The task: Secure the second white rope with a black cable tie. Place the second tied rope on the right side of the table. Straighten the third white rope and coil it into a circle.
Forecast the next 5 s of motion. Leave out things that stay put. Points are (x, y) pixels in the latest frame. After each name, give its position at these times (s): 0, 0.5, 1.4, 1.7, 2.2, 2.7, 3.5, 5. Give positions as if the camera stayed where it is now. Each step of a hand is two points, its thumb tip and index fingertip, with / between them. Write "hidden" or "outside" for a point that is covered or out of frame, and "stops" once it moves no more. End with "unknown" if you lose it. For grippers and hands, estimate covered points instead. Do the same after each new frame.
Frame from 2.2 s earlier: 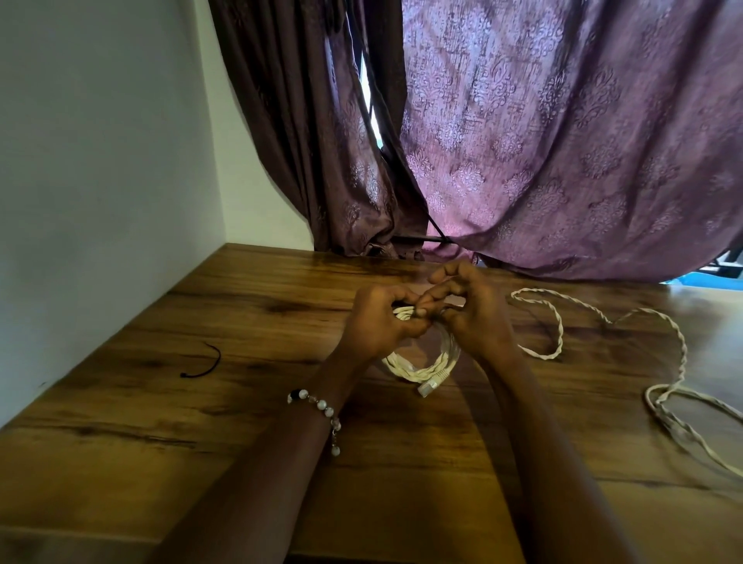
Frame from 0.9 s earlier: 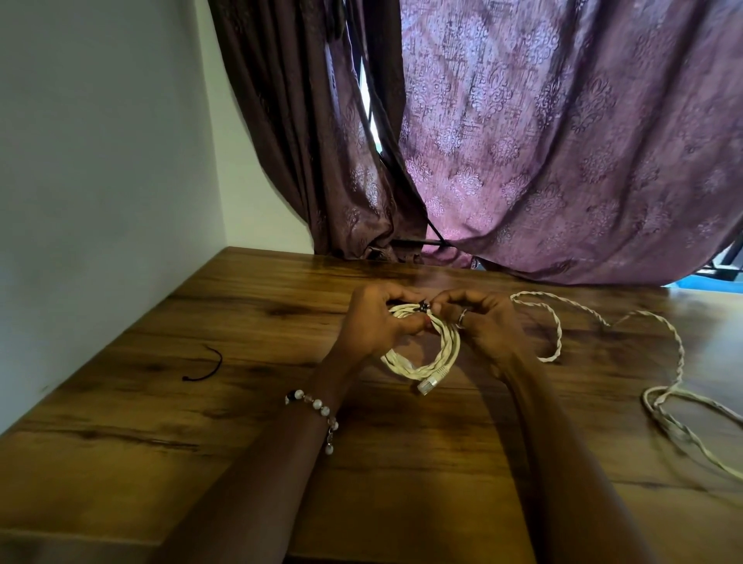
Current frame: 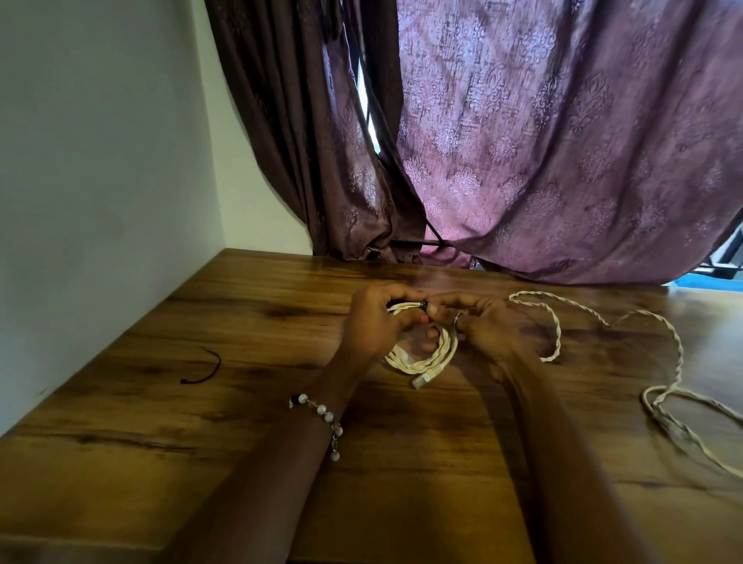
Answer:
white twisted rope: (421, 345) (426, 345) (433, 336) (486, 354) outside outside outside outside
white twisted rope: (659, 362) (659, 362) (659, 362) (659, 362) (659, 362) (659, 362) (534, 351) (495, 306)
black cable tie: (424, 305) (423, 304) (439, 305) (489, 322) outside outside outside outside
left hand: (424, 317)/(422, 295) (417, 301)/(411, 300) (423, 312)/(419, 301) (476, 327)/(465, 316) (708, 457)/(720, 426) (605, 383)/(605, 384) (537, 323)/(535, 295) (392, 265)/(407, 277)
right hand: (429, 314)/(424, 310) (430, 310)/(426, 301) (456, 304)/(448, 305) (524, 355)/(518, 356) outside outside (631, 392)/(649, 338) (436, 322)/(415, 307)

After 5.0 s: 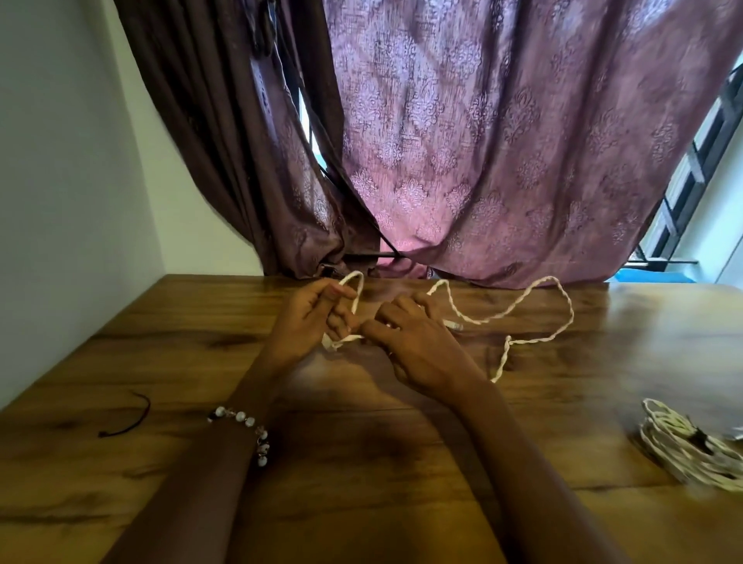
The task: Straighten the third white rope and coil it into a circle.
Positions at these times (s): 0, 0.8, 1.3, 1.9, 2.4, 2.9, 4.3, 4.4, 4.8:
white twisted rope: (447, 316) (423, 335) (385, 361) (410, 368) (373, 356) (409, 370) (375, 360) (367, 347) (339, 327)
left hand: (336, 285)/(353, 296) (298, 261)/(325, 268) (338, 290)/(349, 297) (355, 290)/(364, 314) (248, 254)/(271, 278) (370, 313)/(357, 342) (373, 310)/(367, 339) (359, 297)/(354, 326) (317, 279)/(313, 310)
right hand: (383, 341)/(361, 327) (392, 341)/(392, 306) (370, 347)/(347, 331) (394, 318)/(399, 324) (365, 353)/(371, 329) (364, 344)/(366, 327) (410, 327)/(408, 344) (400, 330)/(413, 344) (420, 306)/(418, 322)

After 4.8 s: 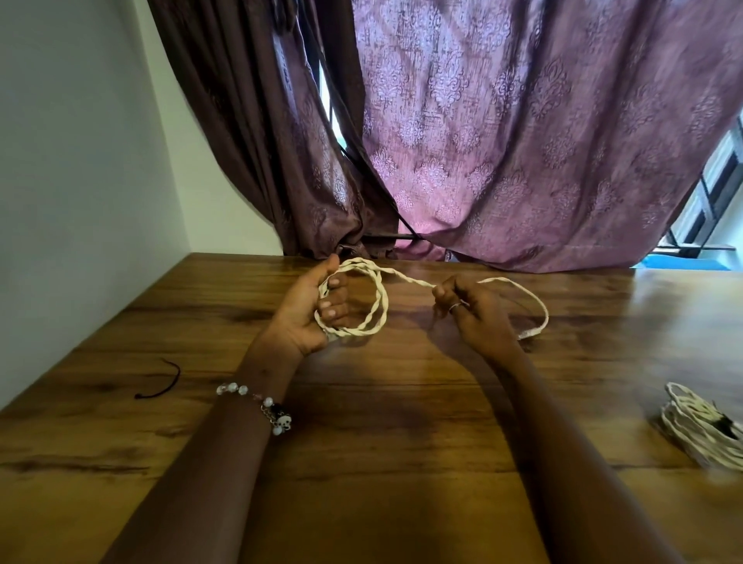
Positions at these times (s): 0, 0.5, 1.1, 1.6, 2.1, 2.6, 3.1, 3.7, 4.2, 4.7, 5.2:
white twisted rope: (362, 298) (339, 285) (388, 322) (358, 285) (308, 278) (326, 290) (396, 324) (386, 338) (390, 329) (396, 322) (389, 324)
left hand: (337, 256)/(333, 285) (313, 248)/(326, 256) (390, 287)/(401, 314) (343, 251)/(347, 268) (266, 235)/(288, 247) (287, 240)/(330, 245) (395, 281)/(413, 321) (384, 288)/(390, 314) (378, 273)/(383, 299) (382, 269)/(394, 295) (377, 273)/(383, 284)
right hand: (439, 284)/(437, 301) (403, 344)/(415, 341) (418, 291)/(416, 283) (436, 302)/(422, 263) (418, 315)/(401, 320) (387, 331)/(381, 330) (403, 288)/(410, 309) (388, 319)/(380, 275) (404, 300)/(394, 284) (415, 289)/(407, 276) (401, 288)/(386, 290)

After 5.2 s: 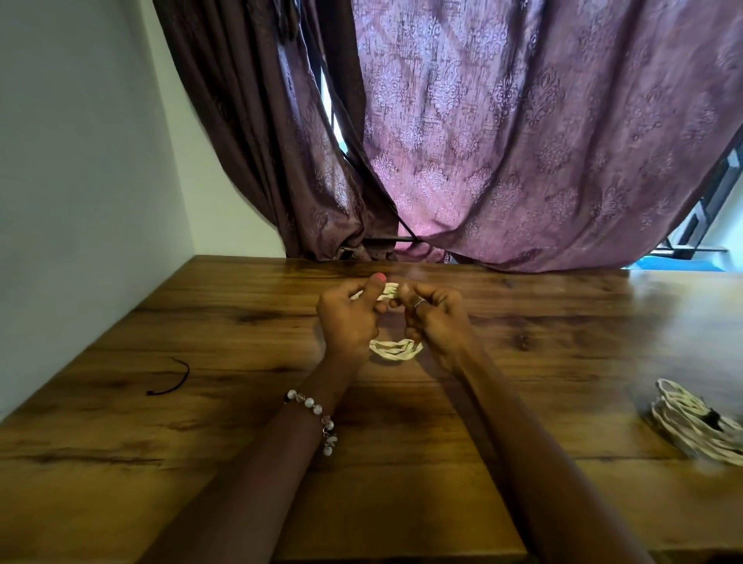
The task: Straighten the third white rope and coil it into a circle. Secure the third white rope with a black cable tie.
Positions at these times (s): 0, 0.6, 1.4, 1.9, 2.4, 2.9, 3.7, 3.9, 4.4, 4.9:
white twisted rope: (391, 323) (356, 339) (353, 339) (395, 307) (391, 308) (392, 311) (395, 333) (392, 333) stops
black cable tie: (181, 383) (220, 357) (273, 323) (370, 265) (384, 270) (386, 272) (401, 288) (399, 289) (390, 289) (392, 289)
left hand: (379, 274)/(385, 285) (251, 311)/(250, 318) (267, 318)/(277, 309) (380, 279)/(376, 268) (394, 292)/(387, 276) (393, 293)/(388, 282) (395, 295)/(399, 299) (395, 296)/(395, 301) (385, 295)/(383, 299) (383, 299)/(381, 305)
right hand: (402, 289)/(388, 291) (377, 300)/(366, 311) (375, 301)/(363, 307) (412, 275)/(403, 285) (410, 279)/(401, 286) (411, 273)/(399, 281) (403, 295)/(403, 284) (401, 294)/(400, 285) (398, 291)/(391, 288) (396, 290)/(395, 289)

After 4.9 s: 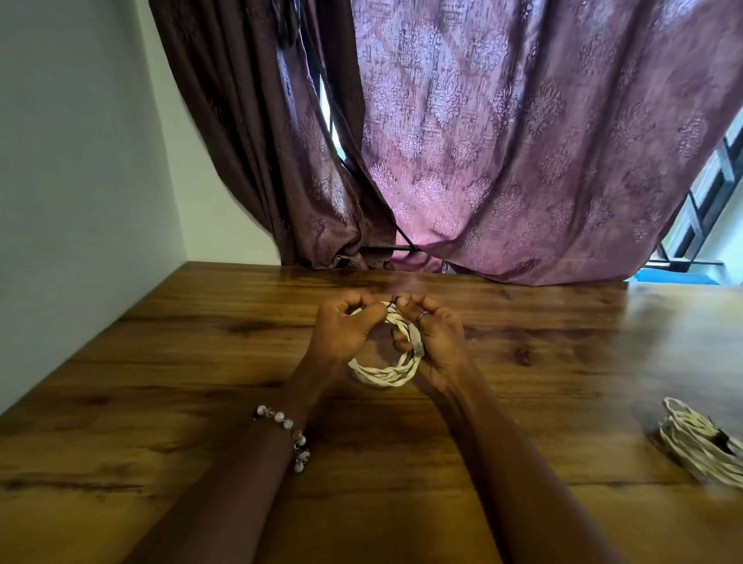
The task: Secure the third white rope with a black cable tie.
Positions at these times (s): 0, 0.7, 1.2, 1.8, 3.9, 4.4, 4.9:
white twisted rope: (385, 345) (381, 349) (382, 348) (380, 353) (411, 361) (400, 355) (400, 345)
black cable tie: (390, 302) (387, 304) (388, 306) (386, 312) (424, 310) (413, 297) (415, 292)
left hand: (381, 311)/(379, 318) (381, 312)/(377, 320) (378, 312)/(378, 317) (378, 315)/(378, 322) (421, 320)/(418, 327) (411, 314)/(407, 318) (414, 308)/(408, 309)
right hand: (395, 303)/(393, 301) (388, 308)/(387, 304) (393, 303)/(392, 301) (390, 310)/(386, 308) (429, 306)/(422, 304) (417, 307)/(409, 295) (424, 300)/(418, 287)

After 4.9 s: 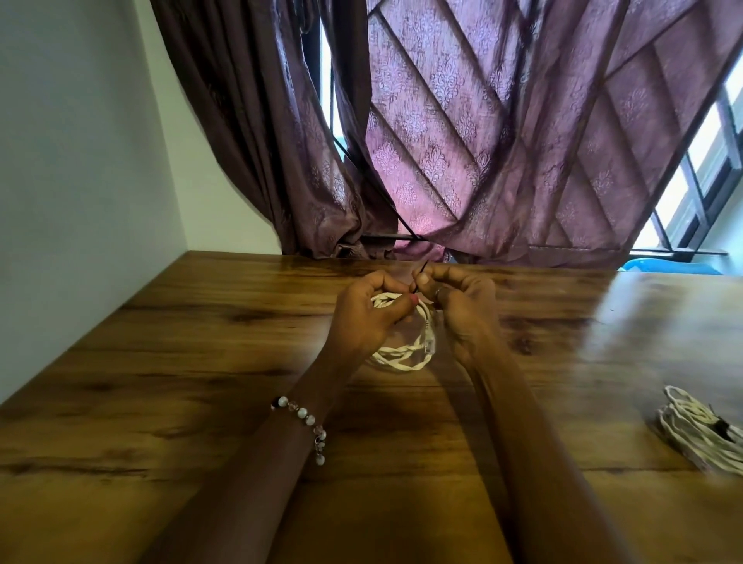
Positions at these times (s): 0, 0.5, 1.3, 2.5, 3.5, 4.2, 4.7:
white twisted rope: (402, 333) (387, 296) (381, 288) (376, 288) (386, 335) (421, 366) (401, 331)
black cable tie: (417, 279) (402, 287) (404, 292) (399, 298) (410, 314) (438, 343) (402, 296)
left hand: (416, 296)/(410, 296) (406, 296)/(392, 271) (407, 302)/(397, 273) (400, 305)/(394, 274) (408, 327)/(402, 298) (429, 350)/(430, 328) (408, 306)/(391, 271)
right hand: (426, 288)/(420, 275) (409, 295)/(412, 284) (410, 301)/(411, 297) (406, 301)/(401, 291) (416, 303)/(408, 301) (446, 304)/(438, 296) (426, 287)/(416, 285)

